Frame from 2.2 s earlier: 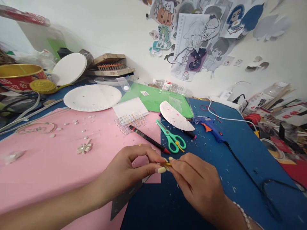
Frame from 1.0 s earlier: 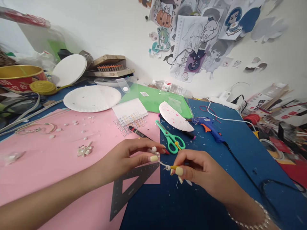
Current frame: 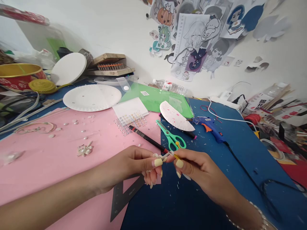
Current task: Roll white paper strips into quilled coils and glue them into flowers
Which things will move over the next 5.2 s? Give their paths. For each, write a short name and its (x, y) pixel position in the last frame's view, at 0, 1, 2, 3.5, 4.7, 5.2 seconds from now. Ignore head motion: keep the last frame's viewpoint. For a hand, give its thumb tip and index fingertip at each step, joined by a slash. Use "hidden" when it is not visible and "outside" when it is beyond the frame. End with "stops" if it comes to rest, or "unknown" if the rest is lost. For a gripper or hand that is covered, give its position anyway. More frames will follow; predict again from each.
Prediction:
white coiled paper strip: (161, 158) (162, 165) (159, 160) (161, 169) (165, 185) (165, 186)
yellow tweezers: (180, 160) (183, 169) (176, 168) (177, 170) (177, 177) (179, 173)
left hand: (165, 161)/(161, 178) (165, 168)/(162, 186) (165, 166)/(161, 184) (165, 181)/(168, 200) (171, 200)/(184, 223) (169, 199)/(182, 217)
right hand: (175, 162)/(164, 162) (170, 175)/(175, 175) (171, 170)/(165, 173) (172, 171)/(166, 171) (177, 173)/(169, 172) (180, 171)/(170, 170)

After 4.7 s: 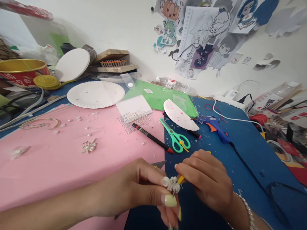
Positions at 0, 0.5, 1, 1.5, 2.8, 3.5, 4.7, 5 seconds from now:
white coiled paper strip: (171, 185) (171, 187) (170, 188) (173, 196) (170, 182) (170, 175) (167, 172) (166, 170)
yellow tweezers: (183, 177) (185, 174) (181, 190) (180, 205) (182, 179) (182, 174) (177, 171) (177, 168)
left hand: (178, 202)/(192, 226) (176, 200)/(190, 220) (176, 197)/(188, 220) (179, 202)/outside (179, 198)/(185, 227) (175, 183)/(179, 207) (174, 185)/(177, 203) (173, 182)/(176, 200)
right hand: (183, 173)/(174, 172) (187, 171)/(176, 170) (183, 188)/(172, 191) (185, 208)/(174, 216) (182, 174)/(169, 178) (177, 180)/(169, 181) (172, 169)/(171, 174) (172, 167)/(171, 172)

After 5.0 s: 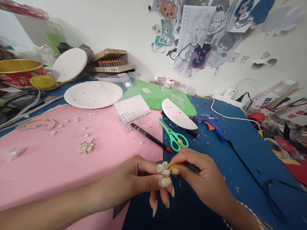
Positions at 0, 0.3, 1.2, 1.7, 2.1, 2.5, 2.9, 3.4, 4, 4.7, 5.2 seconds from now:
white coiled paper strip: (164, 169) (165, 180) (164, 173) (164, 177) (165, 178) (165, 182) (165, 185) (165, 185) (165, 182) (166, 179) (167, 179)
yellow tweezers: (175, 167) (176, 174) (175, 172) (176, 175) (176, 176) (176, 180) (177, 181) (176, 181) (176, 179) (177, 176) (179, 174)
left hand: (171, 181)/(174, 198) (172, 190)/(178, 209) (171, 186)/(169, 188) (171, 192)/(169, 192) (171, 192)/(171, 192) (170, 197)/(168, 194) (170, 199)/(167, 195) (170, 200)/(167, 198) (171, 195)/(167, 195) (170, 191)/(170, 193) (171, 191)/(171, 193)
right hand: (170, 166)/(169, 171) (172, 173)/(168, 178) (177, 175)/(167, 176) (178, 179)/(167, 179) (178, 181)/(167, 182) (178, 184)/(167, 185) (179, 184)/(168, 188) (180, 186)/(168, 188) (179, 181)/(166, 184) (179, 176)/(170, 182) (181, 178)/(171, 182)

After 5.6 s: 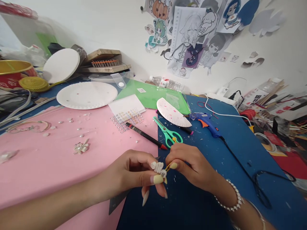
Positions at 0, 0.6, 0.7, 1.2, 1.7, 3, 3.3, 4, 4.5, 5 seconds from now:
white coiled paper strip: (159, 169) (160, 172) (160, 172) (161, 171) (158, 176) (162, 164) (162, 163) (164, 169) (164, 172) (163, 174)
yellow tweezers: (170, 165) (172, 169) (171, 169) (171, 166) (182, 152) (186, 175) (188, 179) (188, 185) (186, 187) (183, 191)
left hand: (163, 179)/(163, 183) (164, 182)/(167, 188) (164, 183)/(166, 188) (166, 181)/(168, 186) (163, 184)/(165, 188) (158, 164)/(158, 165) (160, 166)/(163, 164) (162, 169)/(164, 175) (163, 174)/(164, 180) (163, 178)/(158, 185)
right hand: (170, 164)/(167, 172) (168, 162)/(181, 175) (168, 162)/(181, 176) (169, 159)/(176, 173) (180, 143)/(185, 160) (163, 177)/(162, 151) (165, 172)/(163, 157) (164, 177)/(161, 163) (163, 182)/(161, 163) (161, 183)/(158, 166)

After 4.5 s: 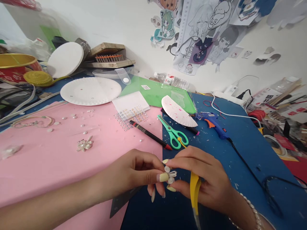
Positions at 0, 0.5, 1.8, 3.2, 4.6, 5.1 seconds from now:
white coiled paper strip: (170, 174) (169, 177) (169, 177) (170, 174) (171, 167) (170, 164)
yellow tweezers: (195, 194) (192, 198) (192, 197) (202, 189) (209, 185) (210, 186)
left hand: (170, 177)/(170, 184) (170, 181)/(164, 188) (174, 182)/(162, 188) (169, 174)/(166, 181) (169, 173)/(165, 179) (167, 170)/(163, 174)
right hand: (170, 186)/(167, 165) (167, 187)/(164, 169) (167, 187)/(165, 176) (178, 170)/(172, 170) (184, 164)/(176, 163) (184, 165)/(175, 163)

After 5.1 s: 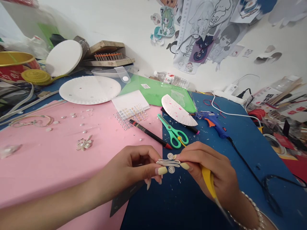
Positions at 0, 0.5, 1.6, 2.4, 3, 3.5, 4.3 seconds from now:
white coiled paper strip: (170, 164) (170, 163) (170, 164) (165, 170) (164, 164) (167, 172) (168, 176)
yellow tweezers: (210, 185) (207, 186) (204, 185) (195, 187) (190, 152) (179, 163) (177, 167)
left hand: (167, 169)/(163, 174) (166, 169)/(161, 174) (168, 168)/(167, 170) (170, 182)/(167, 183) (168, 170)/(169, 178) (170, 182)/(174, 186) (173, 186)/(175, 194)
right hand: (185, 164)/(176, 162) (179, 168)/(175, 162) (180, 166)/(172, 163) (173, 167)/(168, 165) (190, 153)/(179, 155) (182, 165)/(172, 163) (179, 169)/(170, 165)

